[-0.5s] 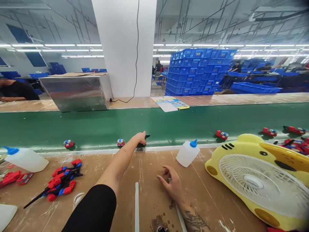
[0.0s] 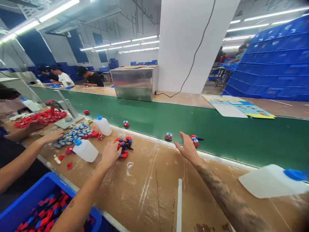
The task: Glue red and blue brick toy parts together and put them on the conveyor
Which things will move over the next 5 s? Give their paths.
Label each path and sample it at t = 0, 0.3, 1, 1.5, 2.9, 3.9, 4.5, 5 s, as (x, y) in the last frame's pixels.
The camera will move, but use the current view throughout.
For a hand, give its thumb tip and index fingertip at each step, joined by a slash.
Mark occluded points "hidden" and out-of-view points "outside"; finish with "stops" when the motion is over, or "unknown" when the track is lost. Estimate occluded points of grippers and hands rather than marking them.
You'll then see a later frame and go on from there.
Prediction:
red and blue brick toy body: (168, 137) (171, 139) (227, 195) (237, 206) (226, 195) (216, 189) (209, 188) (201, 188)
brick toy arm with black barrel: hidden (126, 153) (135, 189) (133, 171) (150, 166) (164, 220) (163, 199) (177, 173)
left hand: (124, 149)/(125, 147) (124, 159)/(124, 154) (147, 199)/(145, 193) (154, 186)/(151, 180) (170, 182)/(176, 180) outside outside (224, 209)/(214, 188)
right hand: (176, 143)/(178, 136) (171, 140)/(172, 137) (237, 201)/(220, 184) (254, 213)/(235, 197) (261, 216)/(243, 198) (264, 219)/(248, 200) (266, 227)/(248, 201) (236, 219)/(234, 196)

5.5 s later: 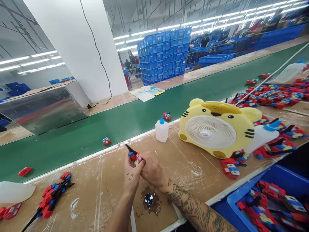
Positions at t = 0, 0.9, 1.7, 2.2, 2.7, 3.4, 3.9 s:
red and blue brick toy body: (138, 160) (140, 133) (151, 125) stops
brick toy arm with black barrel: (132, 155) (139, 129) (152, 122) stops
red and blue brick toy body: (106, 141) (106, 141) (108, 145) (136, 165) (145, 159) stops
brick toy arm with black barrel: hidden hidden hidden (21, 221) (47, 218) (87, 214) (113, 212)
left hand: (144, 158)/(137, 152) (133, 137)/(130, 131) (43, 224)/(39, 214) (42, 209)/(43, 209) unknown
right hand: (138, 167)/(136, 155) (147, 155)/(148, 155) (115, 143)/(115, 140) (149, 156)/(147, 154) (149, 163)/(147, 152) stops

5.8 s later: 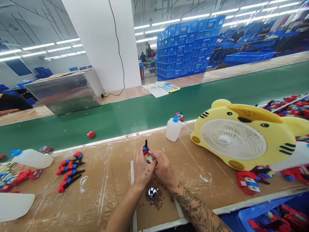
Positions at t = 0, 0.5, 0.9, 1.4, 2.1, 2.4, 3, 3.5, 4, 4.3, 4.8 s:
red and blue brick toy body: (150, 157) (140, 129) (143, 129) (157, 121) stops
brick toy arm with black barrel: (146, 150) (143, 122) (145, 124) (157, 118) (157, 118) (157, 118) (157, 118) (157, 118) (157, 118) (157, 118) hidden
red and blue brick toy body: (91, 134) (91, 134) (91, 134) (91, 134) (98, 136) (104, 148) (166, 152) (169, 149) (156, 155) (153, 156) (154, 151)
brick toy arm with black barrel: (68, 182) (68, 182) (68, 182) (69, 181) (72, 194) (86, 186) (142, 193) (153, 199) (138, 156) (142, 154) hidden
left hand: (155, 159)/(146, 145) (145, 124)/(143, 122) (143, 124)/(141, 121) (69, 179)/(72, 173) (68, 196)/(73, 193) (84, 184)/(92, 178) (141, 195)/(150, 190) (142, 196)/(159, 201) (139, 162)/(136, 152) (144, 159)/(141, 151) unknown
right hand: (153, 161)/(150, 151) (151, 158)/(152, 149) (151, 157)/(151, 154) (137, 147)/(138, 149) (104, 135)/(102, 134) (114, 149)/(110, 142) (165, 143)/(163, 144) (162, 149)/(161, 144) (155, 157)/(152, 147) (152, 164)/(150, 148) (152, 158)/(154, 145)

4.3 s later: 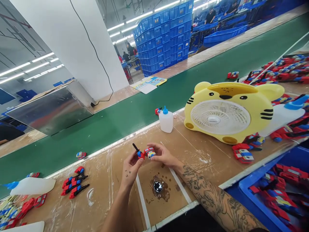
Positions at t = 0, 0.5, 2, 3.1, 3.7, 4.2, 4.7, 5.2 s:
red and blue brick toy body: (150, 153) (150, 147) (128, 128) (153, 121) (160, 118) (166, 111) stops
brick toy arm with black barrel: (140, 153) hidden (166, 107) stops
red and blue brick toy body: (81, 155) (81, 155) (81, 155) (81, 155) (81, 155) (81, 155) (108, 146) (150, 148)
brick toy arm with black barrel: (77, 190) (77, 190) (77, 190) (77, 190) (77, 190) (77, 193) (76, 208) (125, 178)
right hand: (151, 160)/(147, 145) (151, 154)/(150, 141) (118, 143)/(115, 142) (149, 123)/(145, 122) (154, 122)/(148, 121) (123, 138)/(119, 131) (114, 147)/(113, 141) (157, 144)/(153, 140)

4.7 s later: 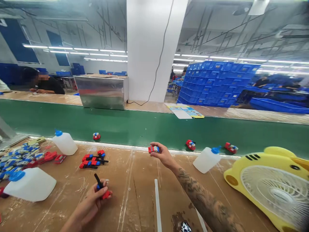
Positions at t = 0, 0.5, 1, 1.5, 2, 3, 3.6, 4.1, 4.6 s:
red and blue brick toy body: (154, 150) (206, 181) (223, 181) (214, 180) (203, 182) (182, 173) (152, 143) (167, 142) (167, 142)
brick toy arm with black barrel: (102, 189) (158, 192) (171, 192) outside (170, 186) (172, 165) (155, 139) (169, 139) (169, 139)
red and blue brick toy body: (97, 136) (97, 136) (97, 136) (97, 136) (97, 136) (97, 136) (97, 136) (97, 136) (135, 140)
bunch of brick toy arms: (93, 160) (93, 160) (93, 160) (93, 160) (93, 160) (93, 160) (93, 160) (90, 161) (100, 159)
left hand: (109, 185)/(106, 184) (166, 201)/(165, 190) (178, 196)/(178, 190) (180, 229)/outside (187, 199)/(185, 188) (194, 176)/(189, 169) (166, 137)/(164, 134) (111, 150)/(112, 147) (102, 167)/(102, 152)
right hand: (150, 153)/(149, 145) (200, 177)/(192, 169) (214, 180)/(209, 173) (211, 182)/(207, 173) (210, 190)/(204, 176) (189, 186)/(195, 172) (187, 181)/(190, 172) (199, 173)/(198, 172) (133, 143)/(131, 137)

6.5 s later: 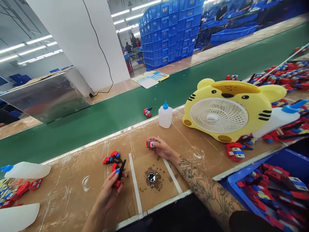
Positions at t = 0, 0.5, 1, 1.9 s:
brick toy arm with black barrel: (118, 176) (147, 176) (152, 184) (136, 143)
left hand: (118, 173)/(124, 172) (147, 181)/(153, 171) (147, 185)/(160, 187) (138, 145)/(136, 139)

